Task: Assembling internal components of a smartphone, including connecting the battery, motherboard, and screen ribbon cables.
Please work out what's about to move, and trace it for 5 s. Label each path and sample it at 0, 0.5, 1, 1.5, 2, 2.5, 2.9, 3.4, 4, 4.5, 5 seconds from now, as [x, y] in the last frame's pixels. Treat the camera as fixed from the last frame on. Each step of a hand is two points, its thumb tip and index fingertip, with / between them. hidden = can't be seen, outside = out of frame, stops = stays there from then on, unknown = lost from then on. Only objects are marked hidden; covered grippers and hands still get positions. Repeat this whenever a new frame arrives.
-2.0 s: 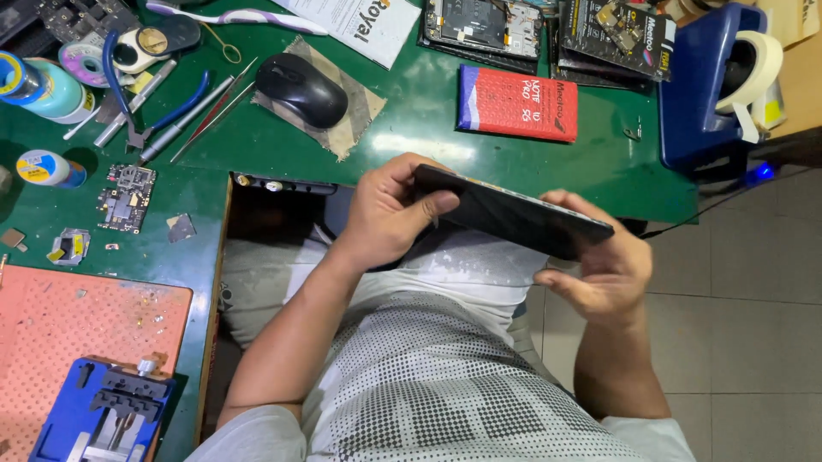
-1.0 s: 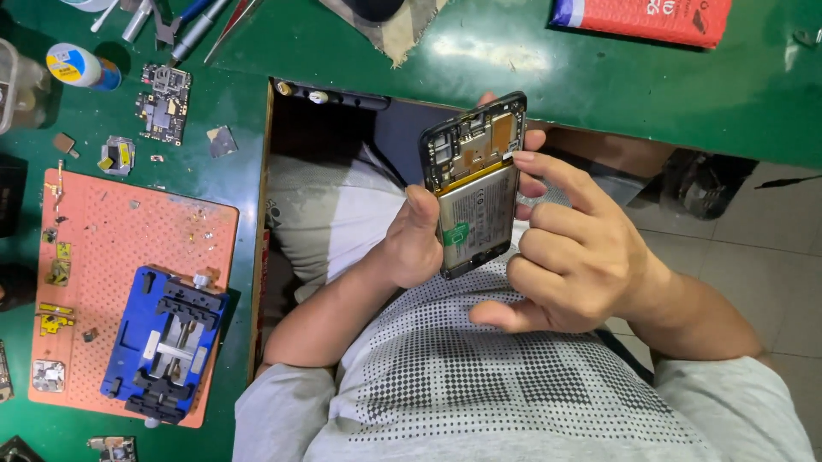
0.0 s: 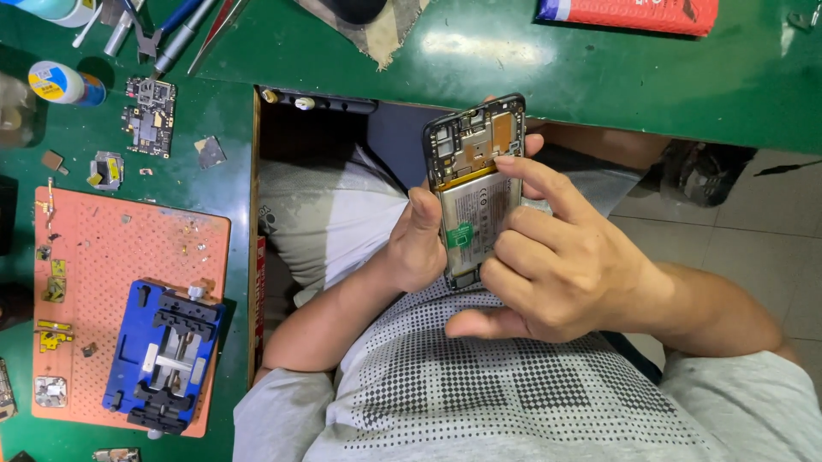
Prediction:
phone motherboard with copper patch: [477, 141] [475, 142] [496, 156] [477, 144] [498, 158] [473, 140] [473, 141] [489, 151] [480, 144] [490, 157] [495, 157]
left hand: [421, 194]/[513, 137] [414, 187]/[518, 151] [445, 213]/[517, 137] [433, 205]/[495, 118] [458, 221]/[506, 123] [437, 210]/[484, 111] [439, 212]/[484, 110] [439, 225]/[498, 116] [440, 232]/[483, 110] [437, 232]/[502, 122] [462, 231]/[495, 118]
right hand: [444, 337]/[521, 280] [439, 336]/[516, 279] [434, 323]/[511, 263] [443, 336]/[522, 286] [438, 321]/[517, 262] [440, 352]/[504, 290] [434, 352]/[503, 291] [446, 357]/[516, 293] [448, 375]/[506, 306] [463, 370]/[514, 292] [448, 344]/[511, 281]

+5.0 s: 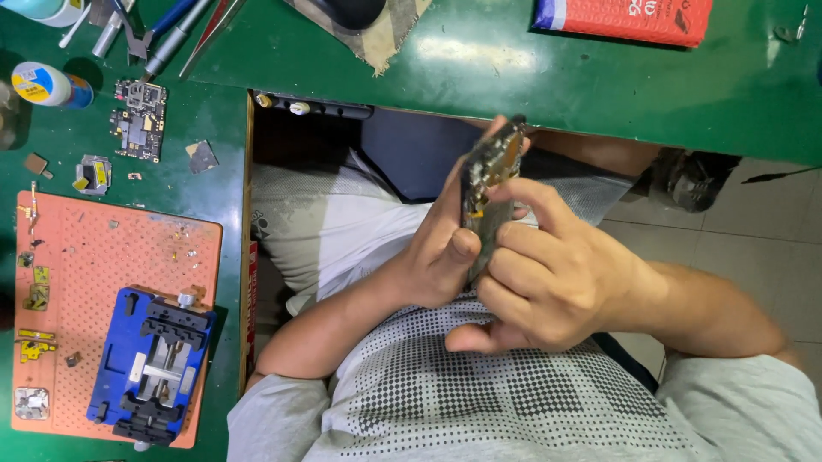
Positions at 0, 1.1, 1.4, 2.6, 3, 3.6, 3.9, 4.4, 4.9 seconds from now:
opened black smartphone with silver battery: [488, 205] [479, 212] [483, 210] [488, 204] [519, 193] [583, 21] [584, 17] [649, 224] [649, 224]
phone motherboard with copper patch: [495, 166] [487, 169] [496, 179] [510, 192] [588, 155] [771, 125] [752, 134] [603, 206] [509, 260]
left hand: [464, 240]/[494, 126] [496, 225]/[493, 125] [502, 225]/[490, 129] [502, 222]/[502, 131] [543, 200]/[562, 133] [644, 7]/outside [625, 10]/outside [590, 196]/[608, 163] [485, 264]/[503, 243]
right hand: [448, 352]/[510, 289] [597, 173]/[625, 147] [508, 184]/[532, 108] [531, 183]/[548, 167] [632, 163]/[663, 158] [770, 153]/[777, 158] [756, 163]/[758, 169] [614, 223]/[611, 234] [513, 263]/[505, 284]

